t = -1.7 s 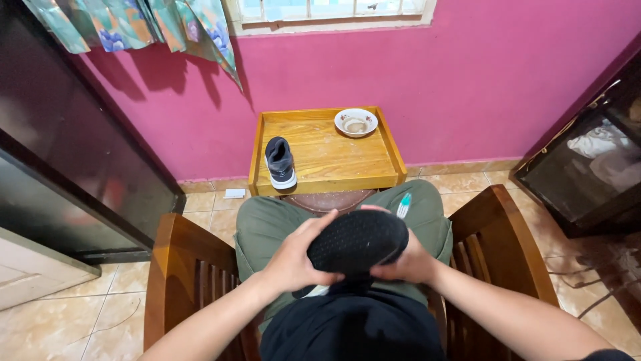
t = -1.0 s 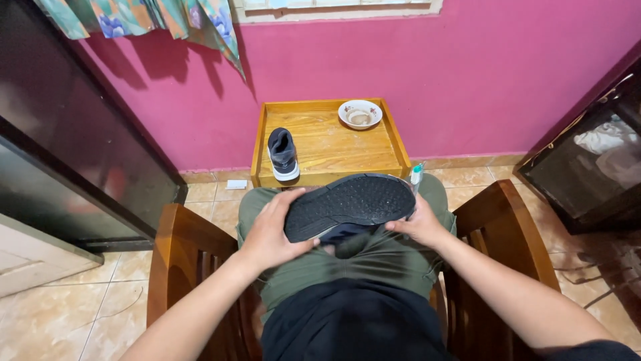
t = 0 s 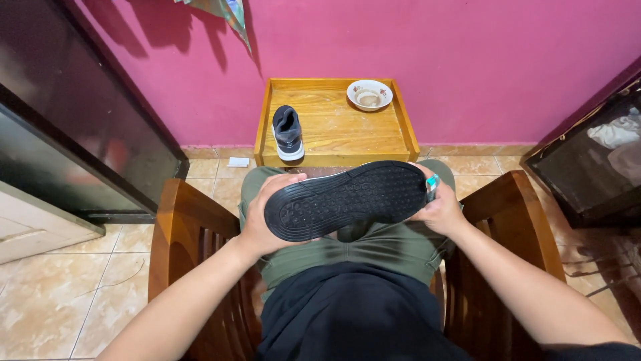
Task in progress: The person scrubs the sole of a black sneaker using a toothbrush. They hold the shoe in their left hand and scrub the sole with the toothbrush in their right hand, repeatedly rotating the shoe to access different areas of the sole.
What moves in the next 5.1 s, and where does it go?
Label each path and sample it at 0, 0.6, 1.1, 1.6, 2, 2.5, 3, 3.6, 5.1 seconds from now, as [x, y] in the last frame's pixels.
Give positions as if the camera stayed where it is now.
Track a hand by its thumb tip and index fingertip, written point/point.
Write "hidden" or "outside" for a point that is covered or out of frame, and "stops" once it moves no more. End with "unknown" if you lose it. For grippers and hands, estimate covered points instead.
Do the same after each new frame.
black sneaker with white midsole: [347, 200] [346, 201] [347, 203] [348, 199] [346, 185] [333, 178] [330, 177] [341, 189] [336, 192]
teal toothbrush: [431, 195] [430, 193] [431, 195] [433, 193] [440, 188] [429, 161] [419, 163] [347, 213] [354, 201]
left hand: [320, 240]/[297, 180] [322, 239]/[297, 183] [321, 239]/[299, 185] [316, 231]/[298, 180] [322, 226]/[287, 176] [308, 209]/[277, 177] [306, 204]/[278, 176] [327, 215]/[311, 181] [328, 223]/[310, 177]
right hand: [390, 216]/[406, 161] [391, 216]/[408, 163] [396, 213]/[412, 161] [397, 213]/[414, 161] [399, 207]/[431, 150] [426, 181]/[428, 167] [424, 182]/[424, 166] [366, 237]/[354, 216] [366, 226]/[358, 205]

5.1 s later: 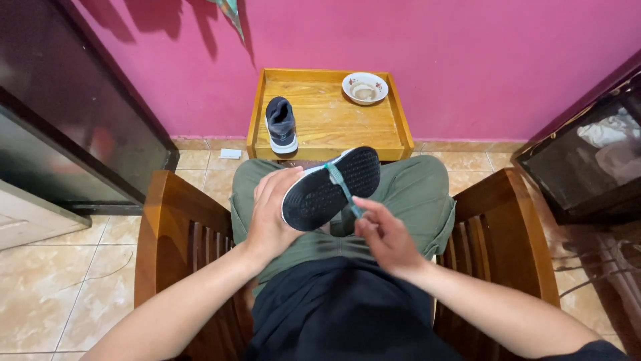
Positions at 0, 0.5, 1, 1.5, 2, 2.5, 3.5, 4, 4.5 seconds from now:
black sneaker with white midsole: [330, 188] [329, 183] [335, 184] [346, 166] [347, 179] [346, 186] [345, 190] [350, 198] [345, 182]
teal toothbrush: [349, 197] [372, 179] [371, 180] [363, 175] [367, 186] [371, 183] [379, 184] [379, 180] [370, 202]
left hand: [321, 219]/[304, 172] [321, 218]/[296, 169] [326, 215]/[307, 169] [339, 201]/[326, 145] [349, 211]/[334, 154] [350, 219]/[338, 155] [351, 226]/[344, 153] [357, 234]/[351, 169] [353, 217]/[339, 147]
right hand: [360, 223]/[352, 201] [383, 197]/[375, 180] [380, 200]/[375, 180] [375, 192]/[366, 170] [376, 200]/[366, 183] [384, 197]/[374, 183] [392, 196]/[383, 184] [392, 196]/[384, 178] [385, 214]/[374, 199]

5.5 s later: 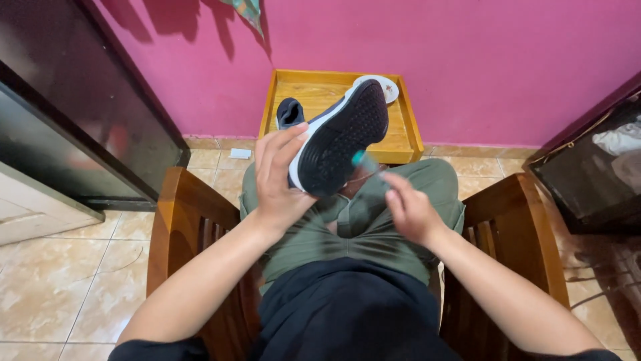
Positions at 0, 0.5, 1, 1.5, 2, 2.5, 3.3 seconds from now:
black sneaker with white midsole: [339, 138] [339, 137] [346, 155] [358, 175] [360, 176] [350, 149] [357, 173]
teal toothbrush: [381, 173] [371, 189] [388, 199] [373, 203] [381, 206] [406, 153] [378, 170]
left hand: [334, 166]/[308, 134] [335, 167]/[303, 135] [350, 188]/[325, 136] [359, 206]/[347, 151] [361, 210]/[342, 152] [351, 191]/[304, 137] [360, 208]/[338, 155]
right hand: [391, 194]/[383, 177] [381, 204]/[375, 188] [402, 209]/[392, 195] [397, 198]/[379, 194] [398, 206]/[382, 199] [420, 171]/[411, 153] [391, 192]/[385, 172]

